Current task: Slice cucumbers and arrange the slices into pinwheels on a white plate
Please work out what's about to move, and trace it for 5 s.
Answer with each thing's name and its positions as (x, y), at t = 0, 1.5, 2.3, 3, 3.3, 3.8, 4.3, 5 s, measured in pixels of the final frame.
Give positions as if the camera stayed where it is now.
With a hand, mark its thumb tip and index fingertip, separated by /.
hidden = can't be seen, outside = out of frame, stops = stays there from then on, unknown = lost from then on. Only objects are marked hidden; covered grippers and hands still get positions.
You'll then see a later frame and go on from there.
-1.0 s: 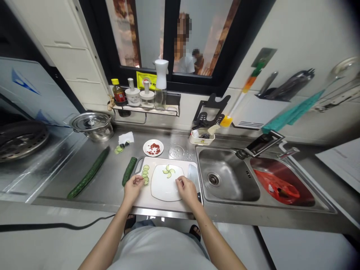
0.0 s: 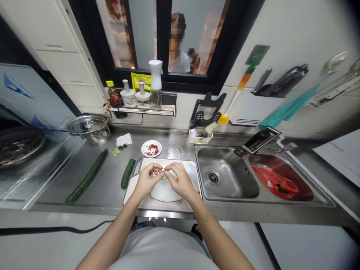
thin cucumber slice: (164, 174) (170, 172) (173, 173) (177, 179) stops
left hand: (164, 173)/(162, 169) (171, 174)/(169, 165) (175, 175)/(171, 166) (175, 180)/(177, 176) stops
right hand: (166, 171)/(164, 172) (175, 176)/(173, 178) (178, 176)/(176, 179) (180, 182)/(180, 184) (179, 186)/(178, 186) stops

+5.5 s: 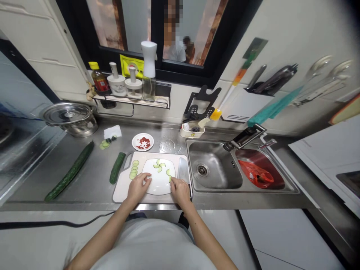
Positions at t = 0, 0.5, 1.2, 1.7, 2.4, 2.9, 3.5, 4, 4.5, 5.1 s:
thin cucumber slice: (132, 176) (132, 176) (132, 176) (138, 172) (149, 176) (151, 171) (149, 169) (148, 169) (149, 170) (155, 171)
left hand: (150, 178)/(151, 176) (130, 178)/(127, 175) (130, 176)/(130, 176) (137, 171)/(134, 172) (150, 174)/(146, 174) (145, 168)/(149, 171) (150, 171)/(148, 160) (152, 173)/(147, 160) (151, 174)/(147, 161) (153, 173)/(151, 169)
right hand: (173, 182)/(171, 180) (171, 182)/(169, 180) (171, 182)/(167, 182) (168, 176)/(166, 176) (151, 171)/(148, 170) (154, 169)/(153, 170) (155, 171)/(154, 173) (154, 173)/(153, 174) (154, 173)/(153, 175) (159, 172)/(159, 175)

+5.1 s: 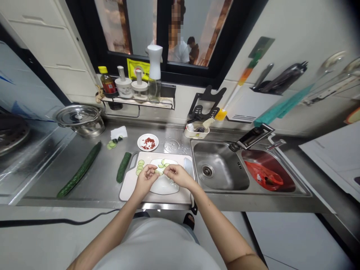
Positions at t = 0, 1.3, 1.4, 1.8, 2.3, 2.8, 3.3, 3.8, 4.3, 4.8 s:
thin cucumber slice: (160, 171) (172, 173) stops
left hand: (159, 173)/(156, 169) (170, 175)/(171, 175) (170, 175)/(171, 175) (169, 175)/(172, 174) (168, 176)/(172, 175) (167, 176)/(172, 173) (167, 177)/(173, 176) (167, 177)/(173, 176) (168, 178)/(174, 176) (167, 176)/(174, 172)
right hand: (165, 172)/(165, 175) (175, 172)/(175, 174) (176, 172)/(175, 173) (180, 171)/(179, 171) (177, 178)/(176, 178) (177, 177)/(176, 177) (181, 173)/(181, 175) (179, 174)/(180, 174) (178, 176)/(180, 174) (180, 174)/(181, 172)

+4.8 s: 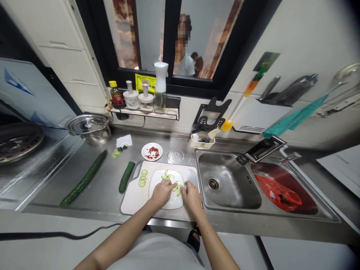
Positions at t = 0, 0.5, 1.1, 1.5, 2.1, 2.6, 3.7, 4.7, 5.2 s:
thin cucumber slice: (142, 183) (142, 183) (142, 183) (152, 179) (163, 181) (165, 182) (167, 182) (164, 193) (165, 194)
left hand: (170, 189)/(177, 185) (140, 183)/(138, 179) (140, 184)/(140, 183) (150, 177)/(149, 174) (158, 176)/(158, 174) (165, 180)/(164, 172) (168, 184)/(165, 173) (161, 194)/(165, 189) (162, 193)/(164, 194)
right hand: (183, 187)/(184, 185) (186, 189)/(184, 187) (183, 188)/(181, 187) (175, 182)/(173, 180) (166, 180)/(165, 182) (169, 186)/(165, 184) (170, 187)/(169, 192) (167, 196)/(167, 199) (168, 198)/(166, 198)

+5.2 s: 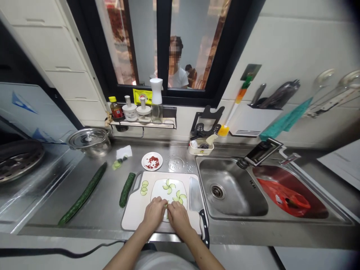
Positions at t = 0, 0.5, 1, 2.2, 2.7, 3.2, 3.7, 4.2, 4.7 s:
thin cucumber slice: (167, 205) (166, 207) (166, 209) (166, 214) stops
thin cucumber slice: (143, 192) (143, 192) (143, 192) (143, 192) (143, 192) (143, 192) (149, 191) (159, 194) (161, 196)
left hand: (164, 204)/(166, 206) (164, 205)/(167, 204) (161, 206)/(165, 203) (156, 206)/(161, 202) (141, 193)/(139, 188) (142, 193)/(141, 191) (149, 189)/(146, 189) (159, 194)/(157, 193) (159, 191)/(162, 190)
right hand: (170, 209)/(168, 210) (170, 210)/(168, 211) (170, 210)/(167, 211) (171, 208)/(170, 209) (176, 208)/(172, 209) (177, 208)/(173, 209) (173, 201)/(170, 200) (162, 195)/(158, 195) (165, 194)/(161, 195)

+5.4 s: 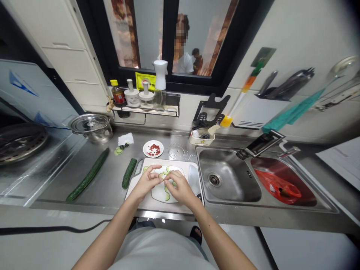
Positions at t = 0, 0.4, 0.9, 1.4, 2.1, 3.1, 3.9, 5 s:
thin cucumber slice: (163, 175) (163, 175) (165, 180) (165, 186) (165, 190) stops
left hand: (164, 178)/(161, 168) (164, 179)/(162, 167) (165, 182)/(164, 174) (164, 187)/(163, 185) (162, 190)/(164, 192) (163, 195)/(167, 195) (162, 196)/(167, 195) (147, 177)/(148, 173)
right hand: (166, 181)/(165, 183) (167, 180)/(167, 183) (167, 184)/(166, 185) (169, 186)/(166, 187) (169, 189)/(168, 191) (170, 189)/(169, 190) (171, 189)/(170, 191) (174, 186)/(172, 186)

